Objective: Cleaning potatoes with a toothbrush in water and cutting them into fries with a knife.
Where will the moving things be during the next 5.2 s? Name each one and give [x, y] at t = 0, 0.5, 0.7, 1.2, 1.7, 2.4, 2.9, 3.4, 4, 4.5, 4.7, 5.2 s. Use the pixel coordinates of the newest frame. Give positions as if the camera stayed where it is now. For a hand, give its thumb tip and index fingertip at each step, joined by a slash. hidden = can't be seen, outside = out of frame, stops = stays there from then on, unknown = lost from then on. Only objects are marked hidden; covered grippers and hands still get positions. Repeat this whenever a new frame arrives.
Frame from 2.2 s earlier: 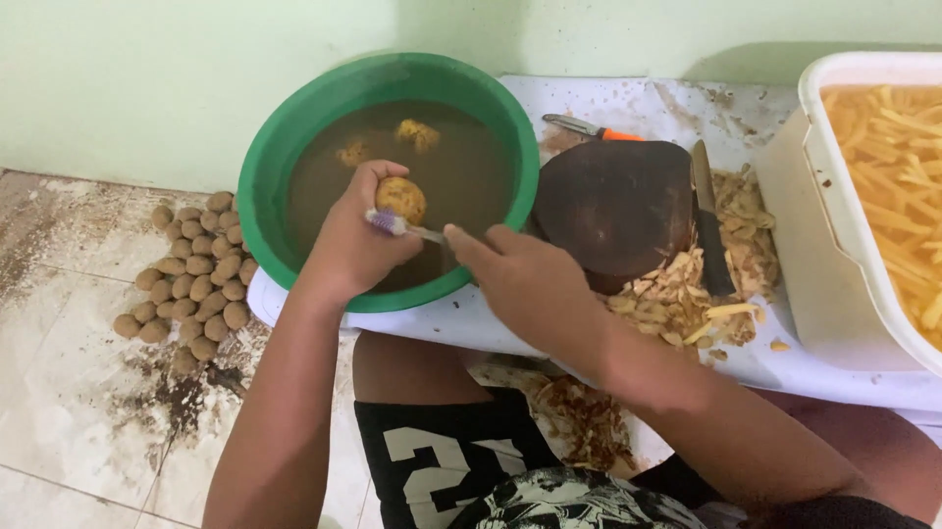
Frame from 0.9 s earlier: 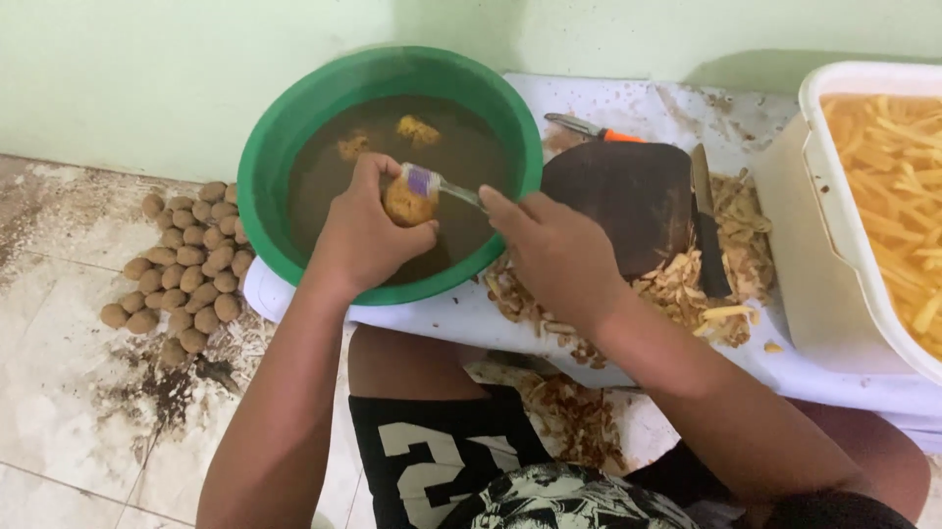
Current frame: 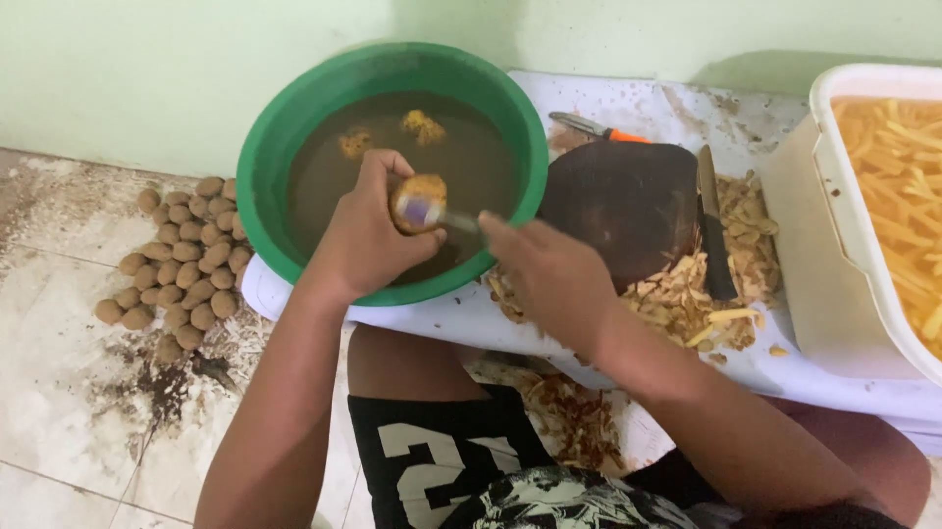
purple and white toothbrush: [458, 220] [451, 232] [471, 206] [464, 195] [464, 224] [516, 180] [524, 185] [529, 186] [520, 169] [483, 174] [480, 150] [446, 211]
round yellow potato: [418, 201] [421, 195] [418, 197] [414, 187] [414, 192] hidden hidden [412, 220] [426, 210] [421, 193] [423, 195] [412, 186]
left hand: [443, 236]/[404, 179] [442, 235]/[413, 171] [447, 228]/[421, 170] [441, 231]/[416, 157] [435, 234]/[418, 149] [432, 230]/[422, 224] [426, 237]/[410, 218] [429, 224]/[422, 212] [445, 229]/[439, 192] [431, 209]/[434, 166] [443, 225]/[428, 179] [436, 209]/[406, 163]
right hand: [506, 246]/[487, 221] [514, 245]/[493, 220] [519, 241]/[499, 207] [505, 240]/[489, 214] [511, 258]/[488, 218] [552, 224]/[544, 181] [558, 224]/[548, 179] [562, 225]/[553, 183] [556, 204]/[549, 171] [525, 182]/[520, 182] [524, 174]/[518, 164] [508, 232]/[486, 205]

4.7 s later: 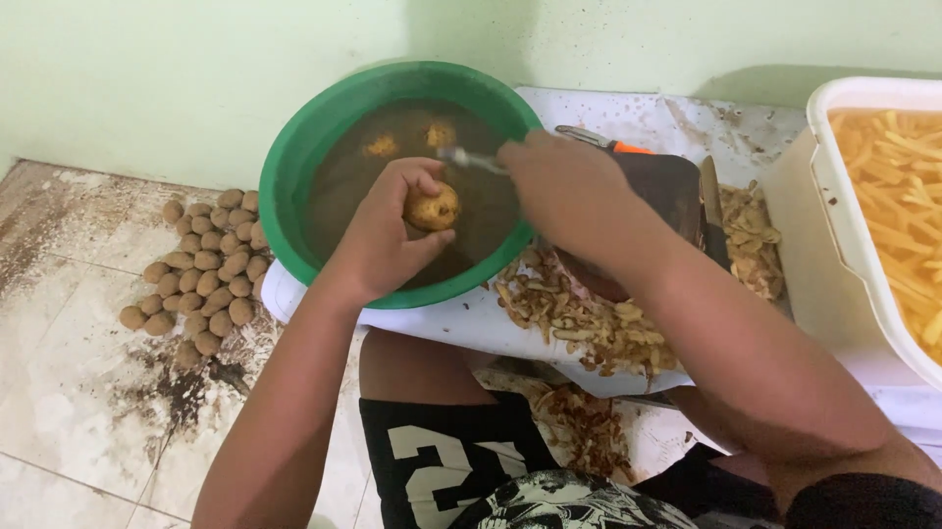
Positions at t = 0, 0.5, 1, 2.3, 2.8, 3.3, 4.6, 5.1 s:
purple and white toothbrush: [486, 163] [453, 221] [511, 180] [522, 182] [544, 185] [581, 180] [643, 202] [507, 166]
round yellow potato: [431, 206] [424, 195] [431, 190] [427, 229] [446, 214] [432, 205] [426, 231] [426, 231]
left hand: [450, 235]/[436, 191] [444, 219]/[415, 176] [441, 199]/[418, 164] [431, 249]/[416, 209] [444, 240]/[444, 176] [448, 228]/[430, 169] [399, 176]/[401, 116] [401, 210]/[387, 181]
right hand: [528, 186]/[522, 176] [513, 241]/[492, 215] [540, 211]/[533, 186] [554, 207]/[549, 186] [575, 215]/[567, 193] [615, 240]/[606, 204] [679, 272]/[667, 227] [550, 198]/[534, 168]

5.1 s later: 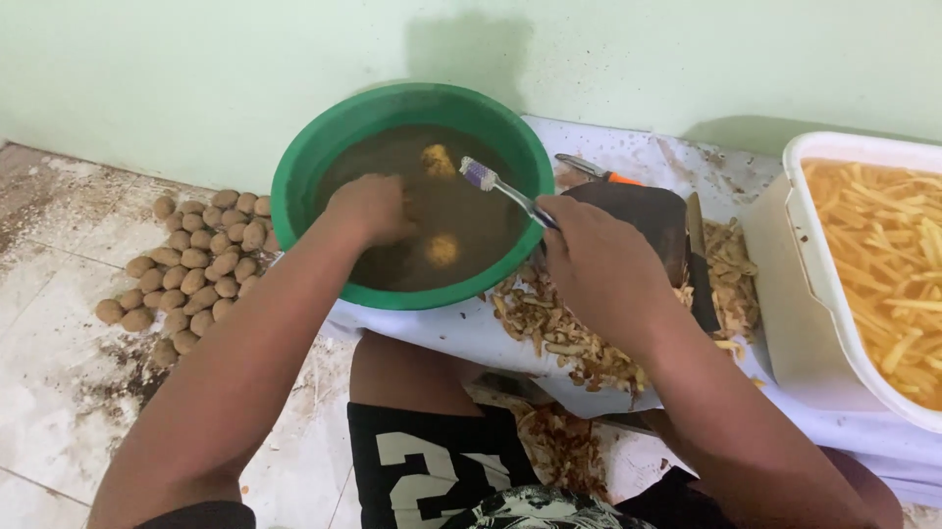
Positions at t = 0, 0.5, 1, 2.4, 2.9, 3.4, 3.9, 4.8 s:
purple and white toothbrush: [515, 195] [486, 193] [474, 198] [487, 195] [484, 203] [431, 226] [434, 228] [477, 206]
oval yellow potato with dark spots: [422, 176] [431, 195] [428, 207] [422, 213] [412, 217] [417, 208] [419, 210] [406, 215]
left hand: [405, 227]/[394, 198] [457, 221]/[419, 184] [457, 233]/[422, 195] [441, 237]/[416, 201] [428, 230]/[395, 206] [439, 228]/[401, 192] [439, 235]/[405, 194] [409, 244]/[400, 190]
right hand: [553, 229]/[540, 201] [517, 221]/[501, 198] [507, 238]/[490, 212] [531, 223]/[520, 206] [519, 216]/[517, 203] [479, 255]/[463, 231] [488, 250]/[463, 226] [517, 231]/[515, 221]

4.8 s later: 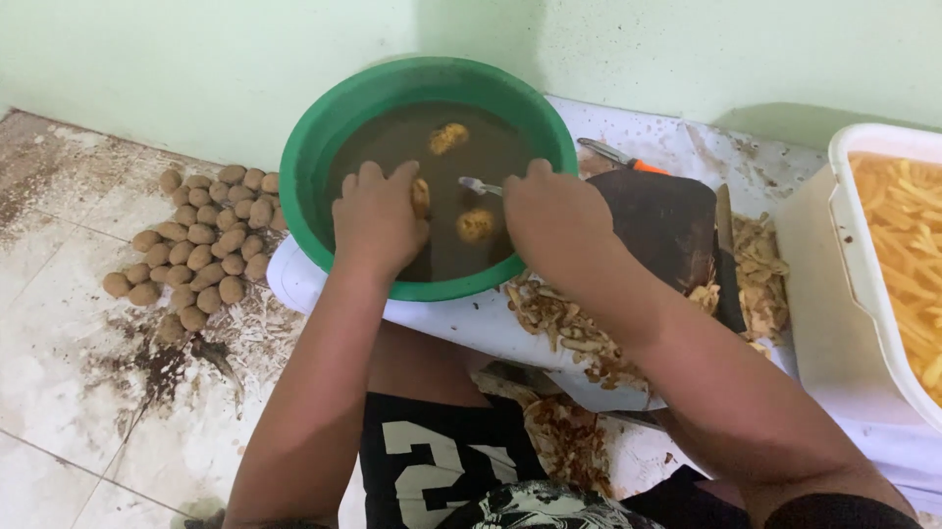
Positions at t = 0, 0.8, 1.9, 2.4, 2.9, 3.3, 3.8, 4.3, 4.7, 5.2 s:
purple and white toothbrush: [492, 188] [458, 176] [487, 180] [457, 178] [461, 192] [467, 168] [476, 168] [477, 172] [462, 194] [452, 209]
oval yellow potato with dark spots: [418, 195] [428, 195] [424, 219] [425, 185] stops
left hand: [420, 226]/[412, 169] [450, 221]/[427, 178] [424, 242]/[409, 210] [451, 214]/[413, 176] [454, 208]/[416, 170] [458, 208]/[419, 168] [453, 214]/[417, 159] [452, 221]/[422, 158] [443, 218]/[420, 156] [438, 221]/[422, 158]
right hand: [533, 215]/[532, 205] [506, 222]/[481, 185] [531, 196]/[529, 193] [490, 212]/[484, 202] [503, 214]/[483, 192] [499, 210]/[493, 205] [499, 212]/[497, 201] [501, 212]/[492, 188] [500, 221]/[486, 198] [486, 230]/[477, 200]

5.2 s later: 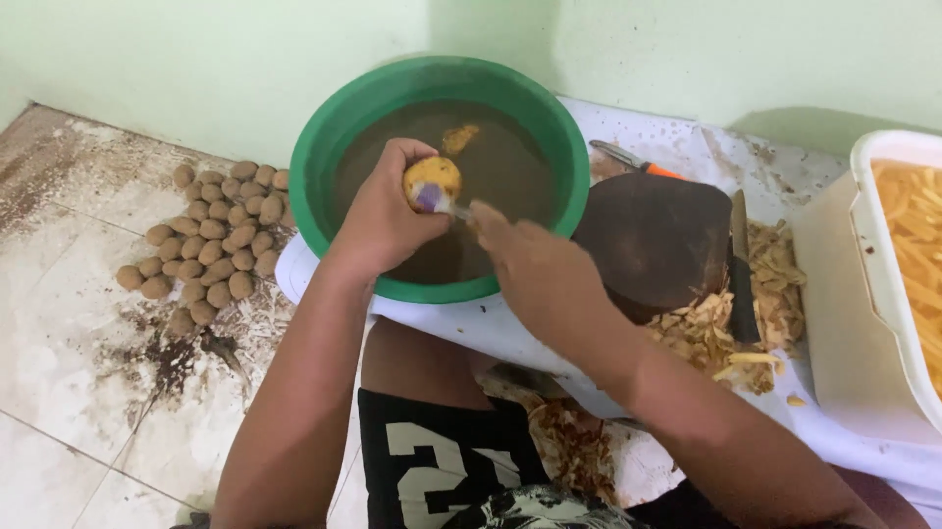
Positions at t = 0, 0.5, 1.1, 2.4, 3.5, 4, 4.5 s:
purple and white toothbrush: [461, 212] [471, 198] [462, 220] [464, 211] [466, 201] [460, 212] [505, 175]
left hand: [447, 224]/[432, 161] [452, 209]/[433, 159] [455, 221]/[435, 161] [469, 208]/[445, 173] [462, 214]/[435, 161] [460, 214]/[434, 161] [464, 206]/[446, 165]
right hand: [495, 233]/[487, 203] [501, 229]/[494, 197] [503, 248]/[488, 209] [504, 240]/[482, 203] [497, 226]/[493, 207] [492, 232]/[492, 209] [526, 203]/[523, 169]

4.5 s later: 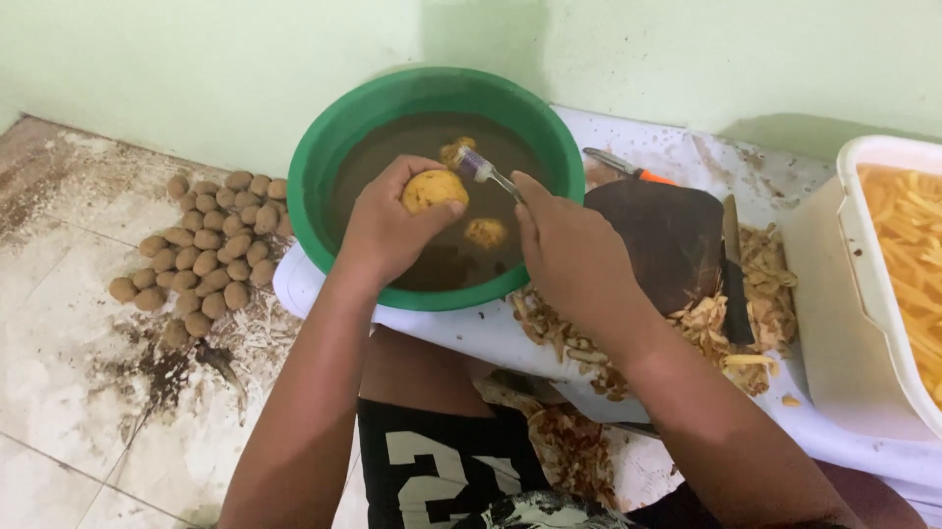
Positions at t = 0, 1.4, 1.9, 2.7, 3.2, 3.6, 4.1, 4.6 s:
purple and white toothbrush: [502, 181] [494, 195] [473, 233] [491, 202] [476, 187] [469, 177] [465, 172] [486, 181]
oval yellow potato with dark spots: [434, 193] [448, 197] [459, 195] [445, 193] [437, 192] [431, 186] stops
left hand: [462, 211]/[444, 171] [472, 225]/[448, 170] [480, 216]/[452, 180] [425, 237]/[423, 218] [448, 223]/[428, 168] [447, 221]/[430, 163] [447, 214]/[426, 162] [421, 222]/[417, 202]
right hand: [523, 208]/[520, 175] [530, 235]/[506, 190] [519, 259]/[496, 214] [530, 197]/[533, 200] [514, 223]/[500, 200] [504, 223]/[488, 193] [503, 220]/[490, 205] [523, 204]/[522, 197]

